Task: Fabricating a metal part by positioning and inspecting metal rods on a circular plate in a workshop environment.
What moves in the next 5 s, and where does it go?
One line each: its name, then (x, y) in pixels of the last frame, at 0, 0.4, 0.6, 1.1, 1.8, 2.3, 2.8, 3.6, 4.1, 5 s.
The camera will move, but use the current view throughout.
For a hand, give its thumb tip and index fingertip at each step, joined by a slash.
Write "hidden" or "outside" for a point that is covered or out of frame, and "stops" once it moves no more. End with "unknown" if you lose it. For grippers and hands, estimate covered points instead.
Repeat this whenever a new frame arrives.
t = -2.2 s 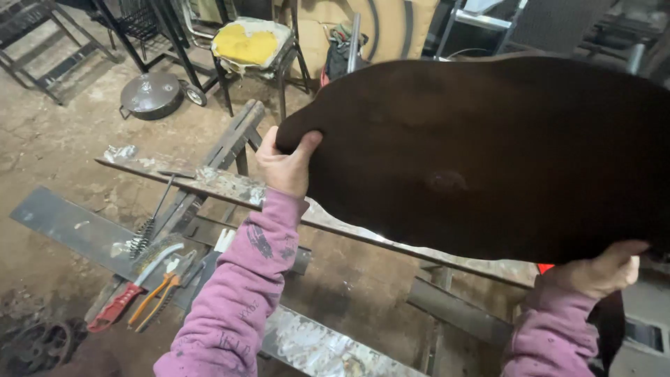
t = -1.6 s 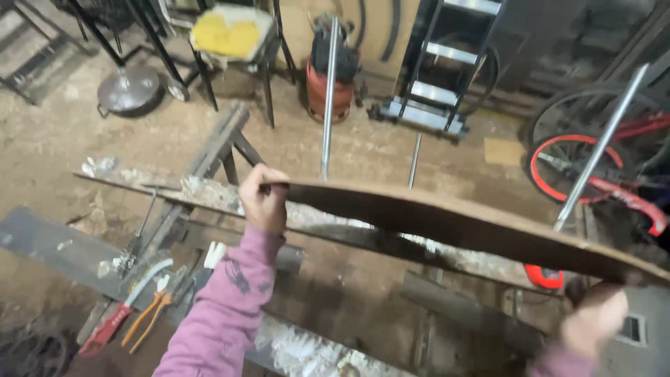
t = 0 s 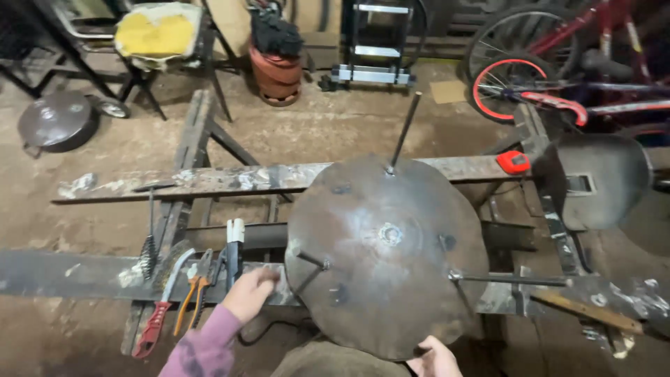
large round steel plate: (385, 251) (401, 254) stops
dark steel rod: (511, 279) (511, 279) (511, 279) (545, 308) (539, 302) stops
left hand: (271, 283)/(278, 278) (355, 358)/(350, 349) (418, 344)/(418, 327) (495, 307)/(497, 300) (495, 304)/(495, 296) (500, 305)/(496, 297) (503, 304)/(499, 297) (507, 305)/(500, 295) (508, 307)/(508, 294) (507, 306)/(502, 299)
right hand: (421, 346)/(408, 335) (443, 360)/(454, 360) (522, 329)/(548, 311) (532, 294)/(535, 319) (521, 314)/(527, 292) (524, 309)/(535, 300) (528, 307)/(535, 297) (527, 312)/(530, 290) (528, 312)/(535, 300) (525, 308)/(535, 299)

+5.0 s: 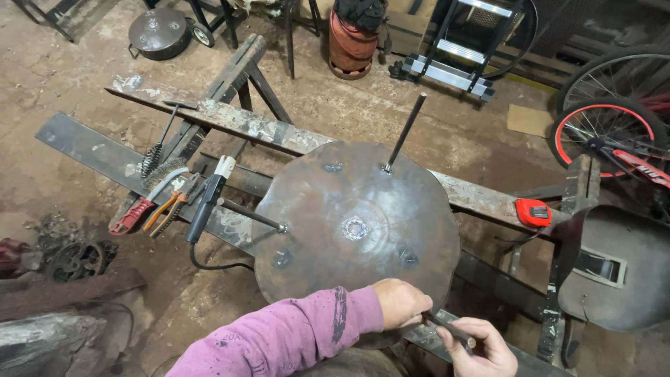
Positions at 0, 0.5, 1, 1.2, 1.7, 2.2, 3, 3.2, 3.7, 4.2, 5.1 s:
dark steel rod: (442, 325) (439, 328) (437, 323) (438, 305) (354, 272) (229, 312) (237, 303) (238, 301) (236, 305) (233, 308) (227, 311)
left hand: (420, 320)/(418, 312) (416, 318)/(416, 312) (419, 321)/(417, 310) (425, 321)/(418, 306) (347, 287)/(339, 280) (244, 321)/(237, 333) (251, 312)/(241, 326) (251, 312)/(243, 326) (247, 313)/(242, 327) (239, 314)/(237, 332) (236, 318)/(235, 331)
right hand: (441, 331)/(455, 326) (435, 331)/(451, 317) (437, 340)/(449, 320) (457, 328)/(464, 328) (413, 181)/(439, 157) (411, 100)/(424, 120) (418, 119)/(428, 115) (407, 101)/(416, 116) (414, 109)/(421, 115) (422, 103)/(425, 111) (428, 122)/(435, 120)

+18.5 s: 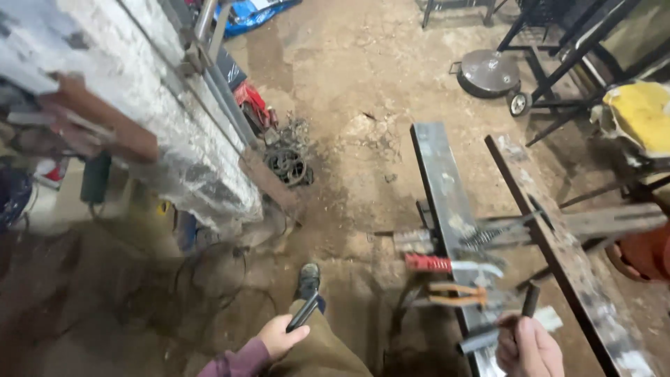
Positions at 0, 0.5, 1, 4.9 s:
dark steel rod: (299, 315) (315, 197) (325, 122) hidden
dark steel rod: (306, 315) (320, 199) (329, 124) hidden
dark steel rod: (529, 307) (405, 159) (479, 59) (525, 80)
right hand: (522, 324)/(501, 323) (400, 173)/(393, 179) (473, 54)/(465, 62) (531, 76)/(539, 82)

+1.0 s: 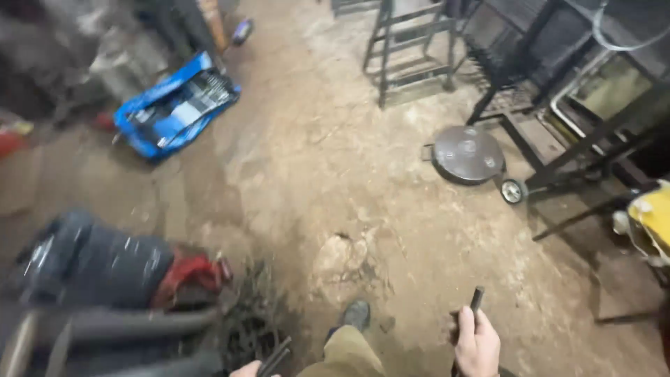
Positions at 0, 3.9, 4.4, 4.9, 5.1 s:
dark steel rod: (271, 359) hidden hidden hidden (458, 265)
dark steel rod: (277, 361) hidden hidden hidden (464, 264)
dark steel rod: (475, 306) (505, 167) (503, 164) (501, 165) (499, 169)
right hand: (465, 299)/(455, 304) (510, 163)/(521, 170) (510, 165)/(522, 168) (511, 163)/(523, 171) (511, 171)/(518, 173)

